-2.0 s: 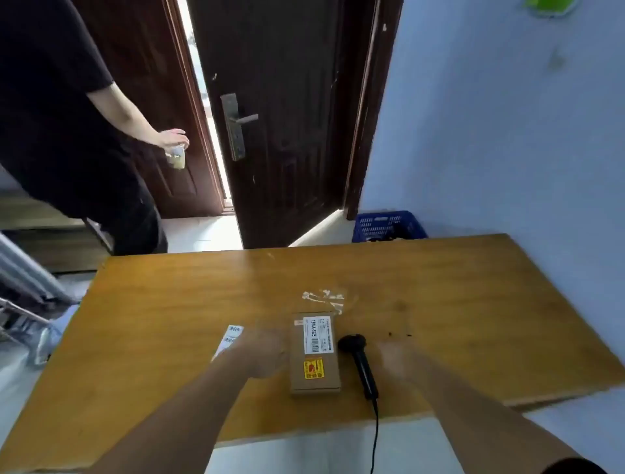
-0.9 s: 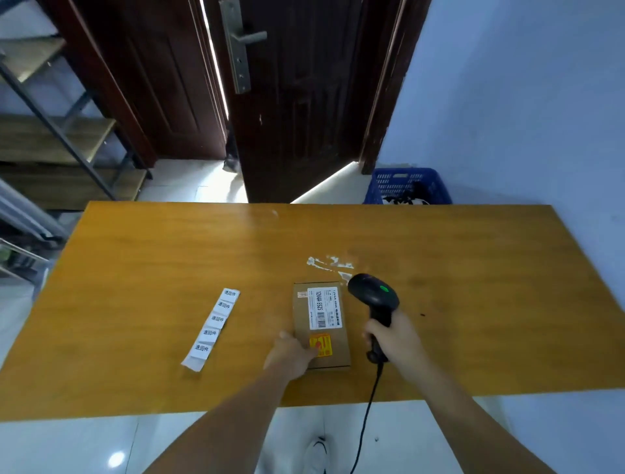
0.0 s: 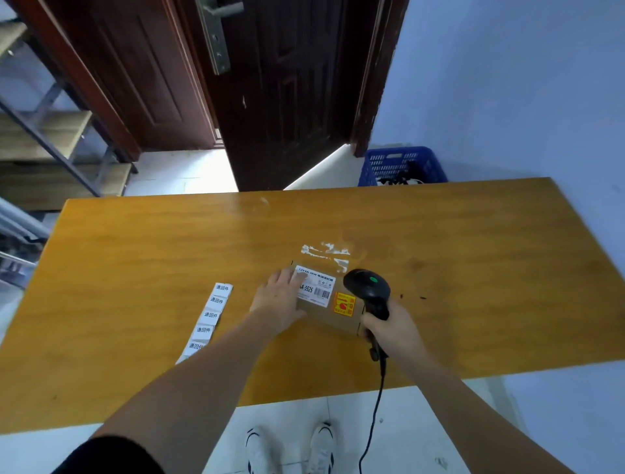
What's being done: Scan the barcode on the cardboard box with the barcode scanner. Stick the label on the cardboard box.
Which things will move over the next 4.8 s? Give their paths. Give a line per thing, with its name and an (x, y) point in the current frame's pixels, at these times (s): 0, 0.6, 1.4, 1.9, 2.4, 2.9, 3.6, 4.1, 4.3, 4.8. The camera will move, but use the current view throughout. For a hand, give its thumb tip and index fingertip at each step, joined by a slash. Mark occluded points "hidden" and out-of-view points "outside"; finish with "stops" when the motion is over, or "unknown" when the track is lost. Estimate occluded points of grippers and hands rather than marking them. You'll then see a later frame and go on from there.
small cardboard box: (327, 298) (310, 313) (295, 319) stops
black barcode scanner: (372, 301) (345, 324) (327, 332) (335, 331) (393, 318) stops
white strip of labels: (206, 324) (206, 324) (206, 324) (206, 324) (206, 324) (206, 324) (192, 326) (192, 301) (208, 292) (275, 301)
small white label sticker: (195, 346) (195, 346) (195, 346) (195, 346) (195, 346) (195, 346) (196, 348) (209, 315) (225, 294) (284, 301)
left hand: (306, 312)/(303, 270) (304, 352)/(288, 286) (288, 324)/(261, 304) (288, 324)/(263, 306) (287, 323)/(262, 305) (279, 320)/(256, 309) (190, 341)/(166, 349) (208, 330)/(211, 327) (229, 309)/(233, 304) (276, 295)/(279, 305)
right hand: (364, 319)/(366, 313) (335, 338)/(342, 350) (319, 341)/(321, 356) (326, 340)/(328, 356) (383, 317)/(385, 323) (378, 319)/(389, 323) (292, 312)/(292, 287) (216, 321)/(224, 317) (229, 295)/(230, 312) (292, 305)/(287, 306)

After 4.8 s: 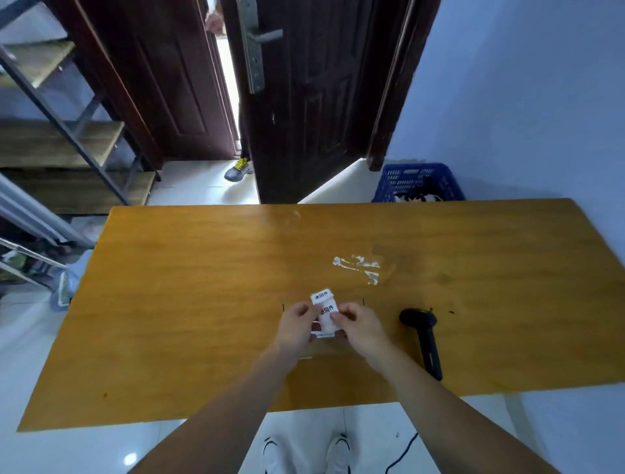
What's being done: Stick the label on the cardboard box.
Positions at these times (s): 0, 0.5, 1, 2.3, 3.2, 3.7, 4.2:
white strip of labels: (324, 311) (334, 320) (316, 316) (241, 312) stops
small white label sticker: (327, 311) (338, 324) (320, 322) (348, 314) (343, 303) stops
left hand: (319, 305)/(323, 315) (332, 321)/(334, 326) (306, 324)/(311, 322) (349, 314)/(341, 322) (338, 302)/(327, 310) (339, 298)/(329, 302) (339, 306)/(333, 308)
right hand: (335, 315)/(331, 316) (347, 324)/(343, 315) (331, 322)/(329, 325) (354, 312)/(355, 313) (347, 300)/(349, 302) (347, 297)/(352, 296) (349, 307)/(350, 295)

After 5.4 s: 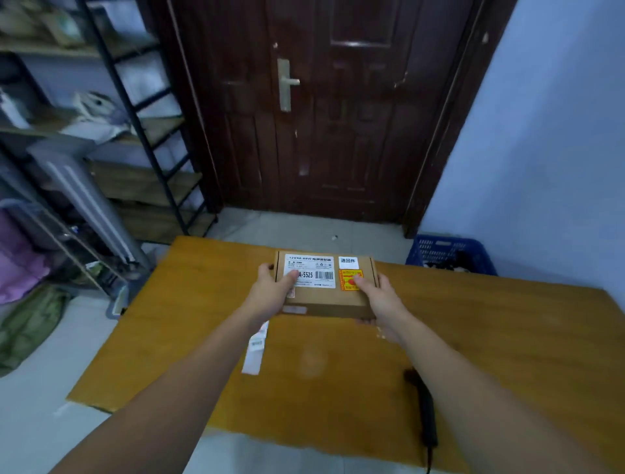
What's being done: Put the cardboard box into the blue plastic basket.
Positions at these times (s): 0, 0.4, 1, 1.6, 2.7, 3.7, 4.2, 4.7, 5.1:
small cardboard box: (326, 283) (187, 235) outside outside outside outside outside outside outside
small white label sticker: (349, 262) (208, 196) outside outside outside outside outside outside outside
left hand: (297, 270)/(276, 265) (127, 224)/(132, 218) outside outside outside outside outside outside outside
right hand: (353, 279)/(366, 274) (212, 215)/(216, 211) outside outside outside outside outside outside outside

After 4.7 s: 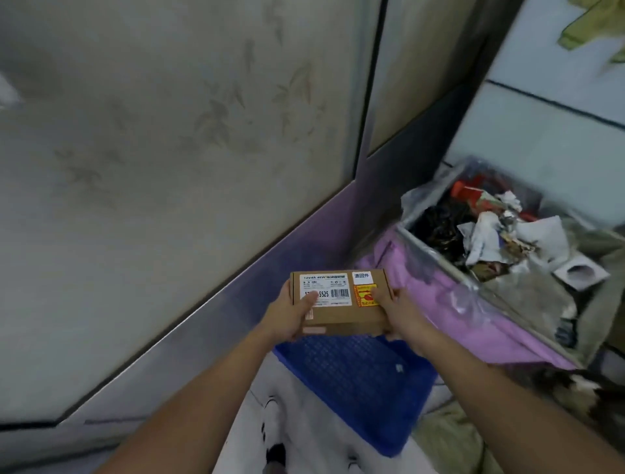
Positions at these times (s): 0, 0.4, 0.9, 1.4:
small cardboard box: (340, 301) (328, 312) (332, 342) (331, 346)
small white label sticker: (362, 278) (348, 304) (345, 340) (342, 346)
left hand: (319, 290)/(308, 280) (311, 299)/(299, 298) (322, 330)/(317, 332) (320, 336)/(316, 333)
right hand: (371, 287)/(379, 295) (351, 315)/(362, 320) (342, 348)/(348, 351) (339, 357)/(344, 358)

